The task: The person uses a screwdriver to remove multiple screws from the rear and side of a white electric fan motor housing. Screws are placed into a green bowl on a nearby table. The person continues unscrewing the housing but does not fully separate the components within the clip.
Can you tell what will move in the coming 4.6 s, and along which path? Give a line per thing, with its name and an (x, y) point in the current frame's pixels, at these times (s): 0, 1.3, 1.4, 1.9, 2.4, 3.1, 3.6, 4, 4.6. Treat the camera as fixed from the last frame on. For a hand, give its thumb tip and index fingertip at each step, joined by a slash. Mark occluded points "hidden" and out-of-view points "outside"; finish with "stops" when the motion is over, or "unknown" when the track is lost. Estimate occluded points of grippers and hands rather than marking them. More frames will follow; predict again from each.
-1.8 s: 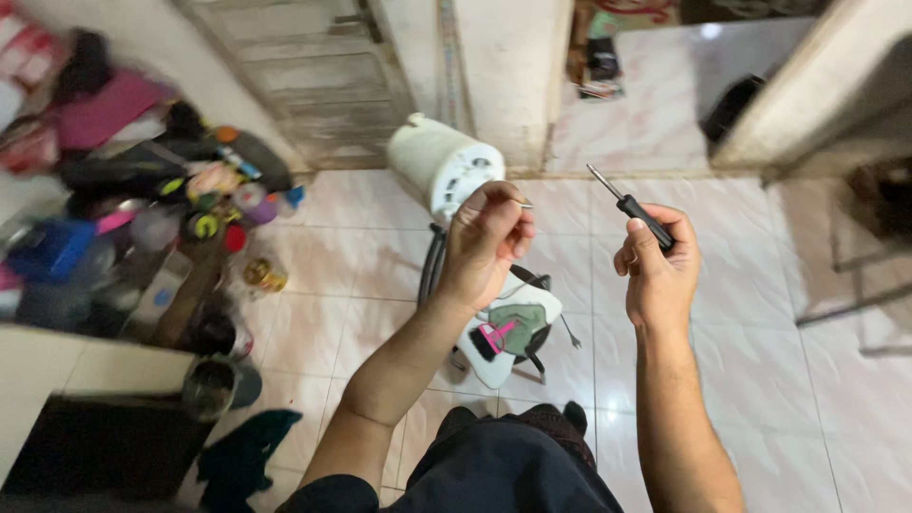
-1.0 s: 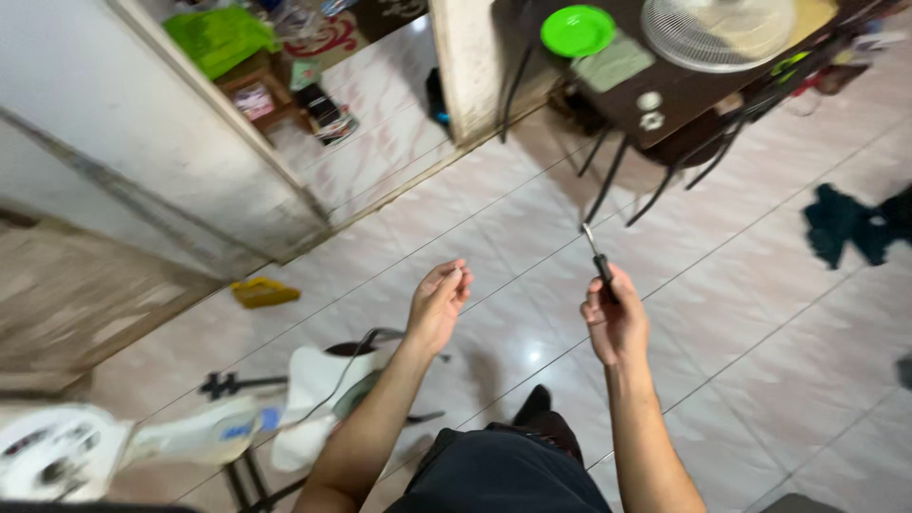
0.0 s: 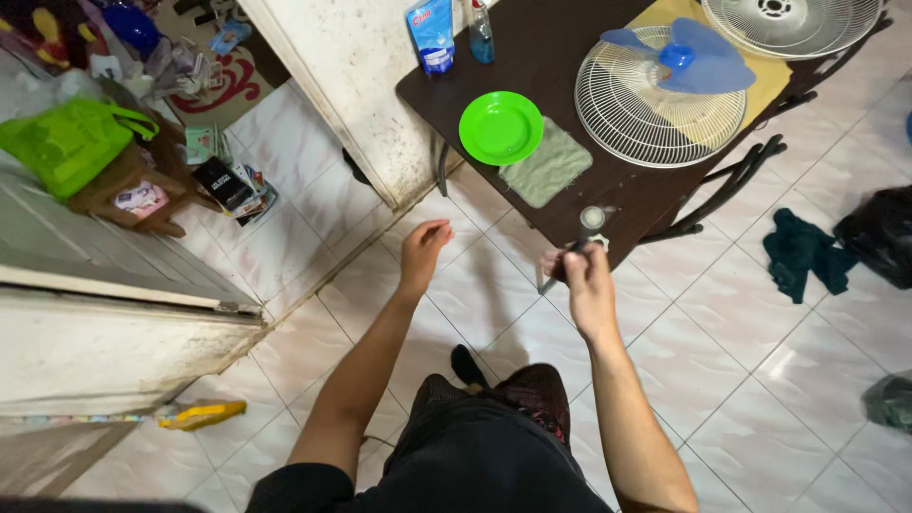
black-handled screwdriver: (577, 251) (537, 113) (496, 152) (321, 365) outside outside outside outside outside
left hand: (444, 228)/(447, 223) (431, 184)/(426, 178) (398, 207)/(395, 201) (237, 505)/(226, 495) outside outside outside outside outside
right hand: (571, 252)/(566, 249) (530, 120)/(526, 125) (494, 160)/(492, 149) (337, 365)/(332, 362) outside outside outside outside outside

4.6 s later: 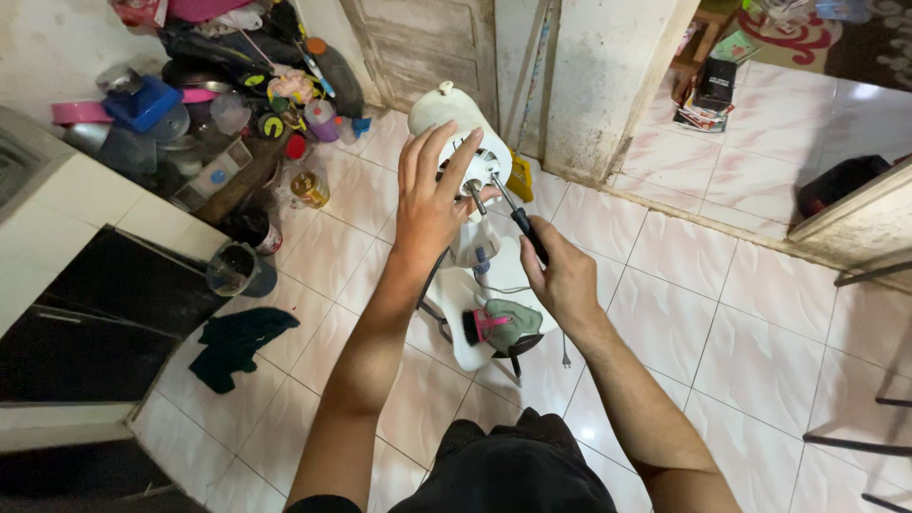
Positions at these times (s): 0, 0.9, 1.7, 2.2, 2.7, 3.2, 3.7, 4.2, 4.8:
small metal screw: hidden hidden hidden hidden hidden hidden (504, 189) (495, 189) (484, 194)
left hand: (500, 194)/(478, 135) (497, 192)/(485, 143) (505, 198)/(496, 151) (501, 197)/(490, 153) (500, 195)/(489, 150) (501, 201)/(487, 150) (494, 213)/(466, 155) (491, 209)/(463, 151) (489, 210)/(459, 152)
right hand: (521, 242)/(530, 219) (542, 222)/(545, 226) (537, 241)/(567, 240) (542, 234)/(561, 232) (529, 212)/(535, 221) (532, 222)/(541, 226) (524, 245)/(554, 218) (536, 238)/(544, 209) (500, 257)/(511, 231)

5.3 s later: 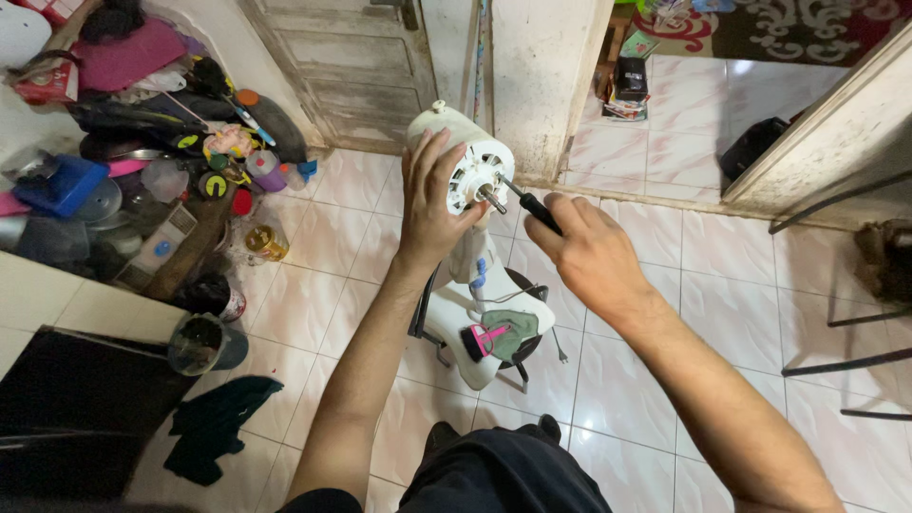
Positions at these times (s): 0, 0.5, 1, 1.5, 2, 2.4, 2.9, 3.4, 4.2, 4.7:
black-handled screwdriver: (532, 204) (533, 197) (532, 191) (538, 197) (540, 198) (538, 200) (541, 199) (529, 201) (529, 190) (533, 185)
left hand: (489, 204)/(462, 146) (488, 203)/(461, 146) (490, 204)/(462, 148) (491, 202)/(463, 148) (491, 203)/(462, 146) (489, 202)/(461, 144) (488, 202)/(461, 145) (489, 205)/(464, 150) (474, 192)/(488, 168) (483, 178)/(488, 165)
right hand: (541, 237)/(531, 221) (554, 227)/(537, 206) (549, 206)/(538, 191) (548, 219)/(560, 208) (563, 196)/(550, 196) (557, 192)/(550, 196) (556, 188)/(553, 193) (536, 204)/(540, 202) (551, 209)/(539, 193) (552, 208)/(545, 194)

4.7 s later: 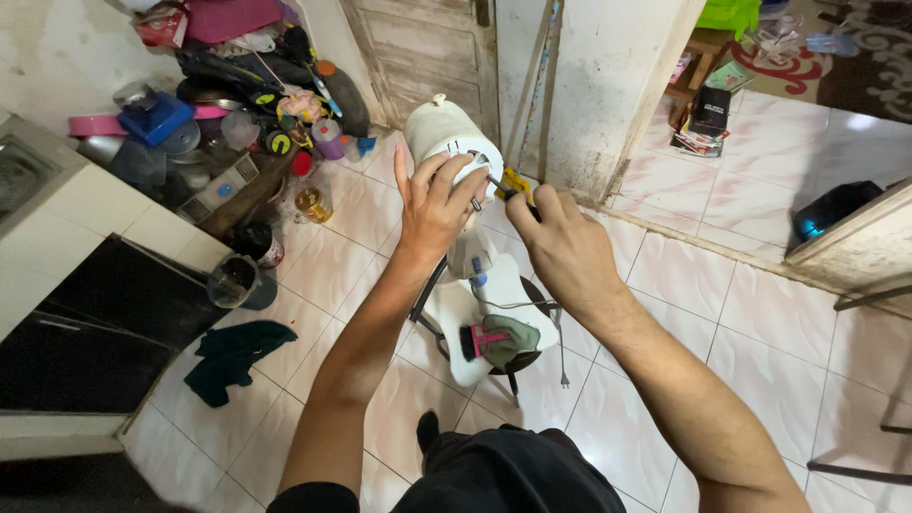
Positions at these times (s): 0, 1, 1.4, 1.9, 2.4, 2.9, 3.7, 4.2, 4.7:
black-handled screwdriver: (513, 195) (526, 201) (519, 199) (528, 207) (567, 216) (573, 230) (607, 304) (871, 451) outside
small metal screw: hidden (493, 176) hidden hidden hidden (449, 252) hidden hidden hidden
left hand: (483, 181)/(486, 169) (487, 186)/(469, 164) (487, 183)/(479, 170) (476, 192)/(485, 167) (492, 189)/(489, 183) (469, 240)/(464, 235) (458, 286)/(460, 279) (636, 346)/(641, 343) outside
right hand: (529, 222)/(523, 207) (540, 232)/(510, 199) (535, 221)/(533, 205) (534, 222)/(542, 206) (572, 229)/(574, 219) (579, 239)/(575, 234) (620, 314)/(610, 318) (886, 470)/(865, 455) outside

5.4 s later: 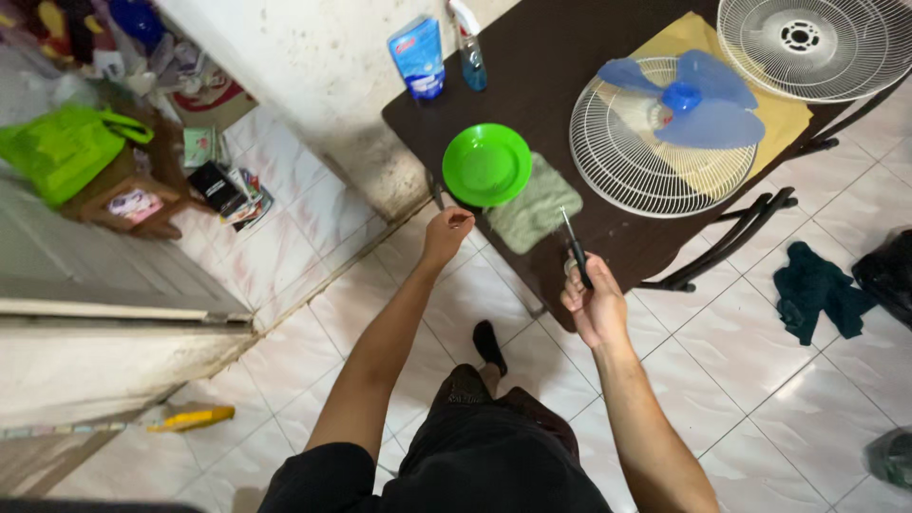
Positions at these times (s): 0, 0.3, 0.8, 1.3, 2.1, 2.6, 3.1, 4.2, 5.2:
black-handled screwdriver: (579, 255) (566, 229) (576, 244) (472, 273) outside outside outside outside outside
left hand: (472, 220)/(469, 217) (481, 197)/(478, 195) (464, 195)/(462, 193) (302, 331)/(314, 322) outside outside outside outside unknown
right hand: (595, 259)/(576, 252) (581, 235)/(562, 231) (590, 253)/(572, 249) (478, 282)/(466, 279) outside outside outside outside outside

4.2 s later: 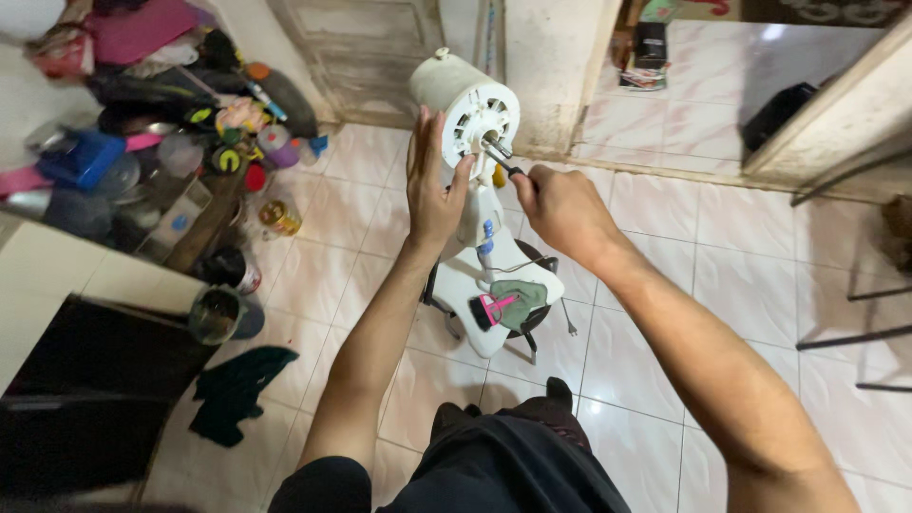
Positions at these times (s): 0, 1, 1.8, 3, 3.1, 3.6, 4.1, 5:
black-handled screwdriver: (514, 172) (519, 187) (511, 183) (515, 197) (522, 193) (514, 190) (516, 189) (508, 189)
right hand: (516, 178)/(531, 189) (520, 194)/(531, 192) (530, 199)/(522, 191) (513, 207)/(518, 178) (523, 195)/(525, 183) (526, 201)/(522, 205) (524, 202)/(531, 195) (530, 210)/(520, 197)

